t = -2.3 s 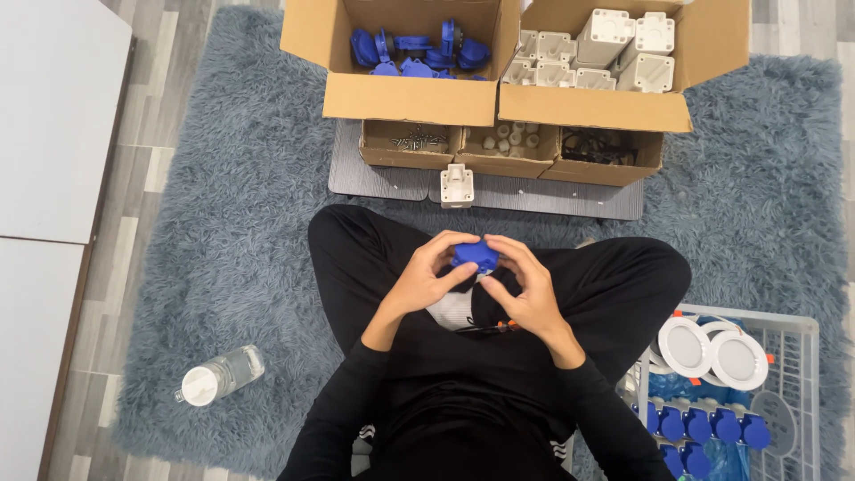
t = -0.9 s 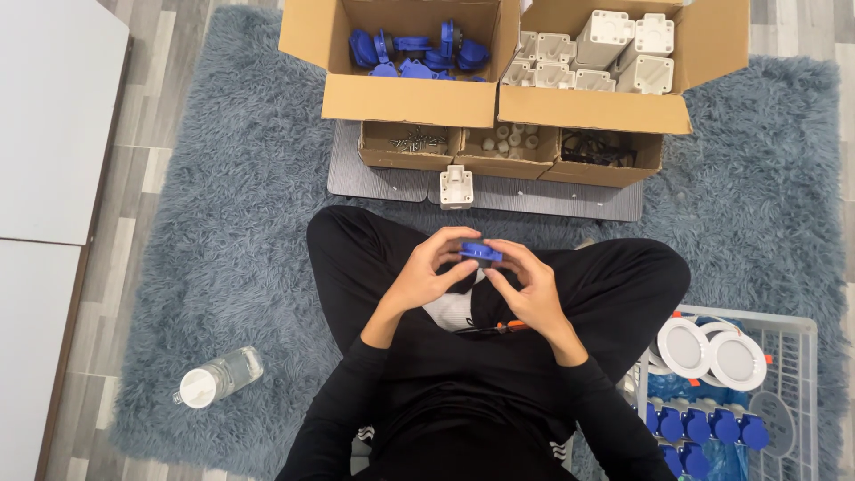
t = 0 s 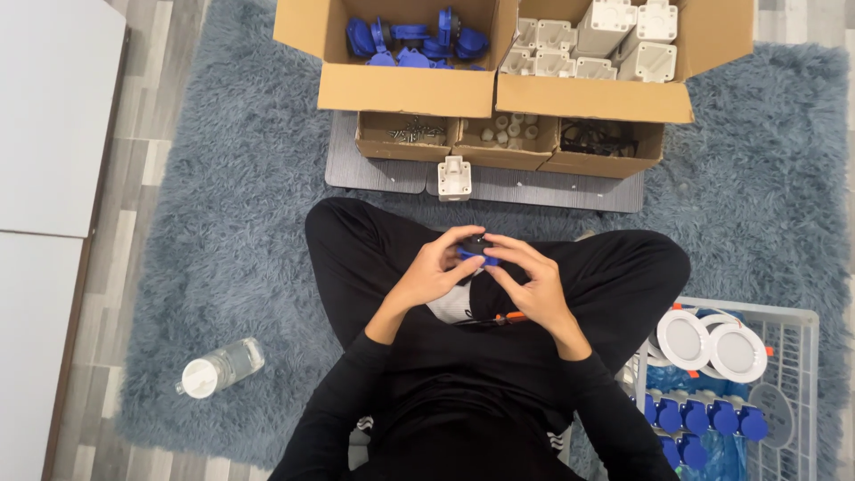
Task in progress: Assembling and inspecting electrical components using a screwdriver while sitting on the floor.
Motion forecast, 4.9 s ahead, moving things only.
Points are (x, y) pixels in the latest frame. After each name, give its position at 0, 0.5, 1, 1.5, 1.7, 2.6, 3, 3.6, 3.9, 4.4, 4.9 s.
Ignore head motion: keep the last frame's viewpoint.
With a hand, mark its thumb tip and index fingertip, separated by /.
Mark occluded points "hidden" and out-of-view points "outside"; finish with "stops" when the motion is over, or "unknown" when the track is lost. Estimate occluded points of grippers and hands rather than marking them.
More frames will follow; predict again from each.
blue socket cover with black insert: (476, 250) (432, 90) hidden hidden hidden (471, 68) stops
white plastic socket housing: (454, 179) (454, 179) (454, 179) (448, 170) (449, 173) (465, 200) (477, 195) (484, 188) (480, 191) (478, 202) (476, 205)
small metal screw: (518, 186) (518, 186) (518, 186) (503, 194) (501, 190) (502, 191) (502, 191) (507, 186) hidden hidden hidden
left hand: (481, 264)/(482, 231) (438, 118)/(424, 103) (412, 161)/(411, 149) (463, 200)/(434, 157) (472, 200)/(440, 158) (491, 207)/(471, 176) (493, 216)/(462, 182) (494, 210)/(482, 172) (490, 214)/(482, 177) (490, 222)/(485, 184) (490, 224)/(484, 186)
right hand: (487, 265)/(484, 248) (510, 255)/(508, 238) (507, 206)/(518, 181) (507, 197)/(505, 193) (506, 192)/(505, 190) (472, 188)/(465, 186) (508, 180)/(501, 175) (513, 174)/(508, 170) (494, 190)/(490, 182) (485, 189)/(480, 186) (486, 190)/(478, 189)

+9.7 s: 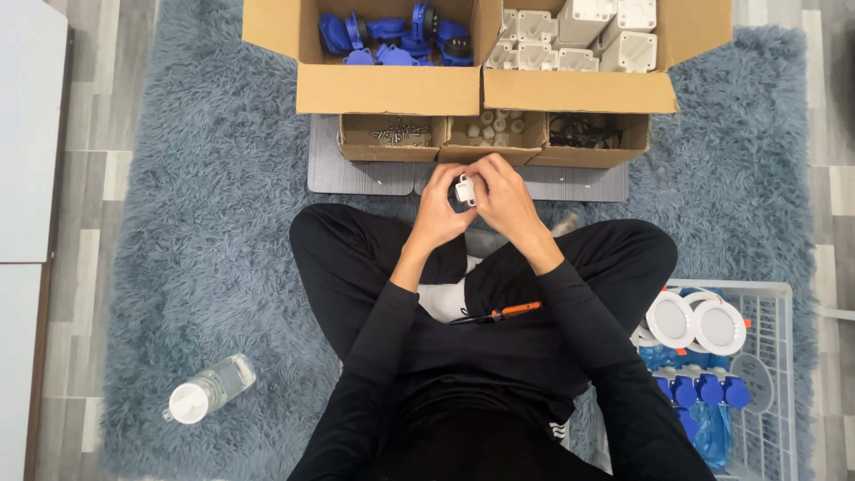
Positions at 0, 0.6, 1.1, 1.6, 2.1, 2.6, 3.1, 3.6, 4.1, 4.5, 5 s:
white plastic socket housing: (466, 191) (472, 184) (474, 183) (472, 188) (473, 189) (472, 191) (467, 189) (467, 189) (450, 195) (440, 212) (459, 221)
left hand: (479, 208)/(470, 171) (479, 207)/(469, 169) (480, 205)/(471, 170) (483, 209)/(471, 171) (483, 210)/(471, 173) (482, 210)/(471, 173) (474, 210)/(470, 173) (473, 210)/(470, 172) (462, 215)/(441, 179) (420, 199)/(437, 190) (454, 235)/(451, 213)
right hand: (476, 174)/(468, 174) (495, 191)/(491, 186) (495, 194)/(490, 190) (493, 192)/(487, 195) (492, 194)/(486, 197) (492, 196)/(486, 198) (471, 195)/(466, 197) (472, 198)/(468, 200) (498, 189)/(492, 185) (495, 186)/(488, 182) (491, 200)/(484, 192)

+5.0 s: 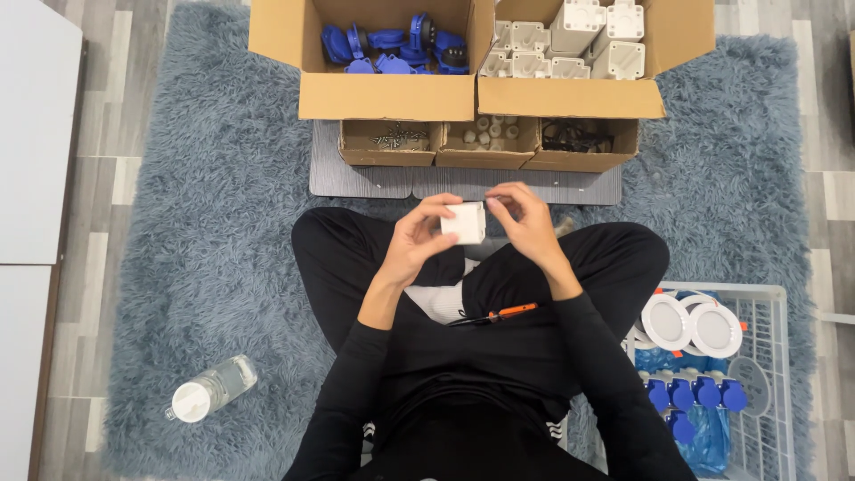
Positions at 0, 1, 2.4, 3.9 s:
right hand: (494, 203)/(487, 195) (473, 248)/(474, 211) (476, 250)/(478, 210) (468, 257)/(471, 212)

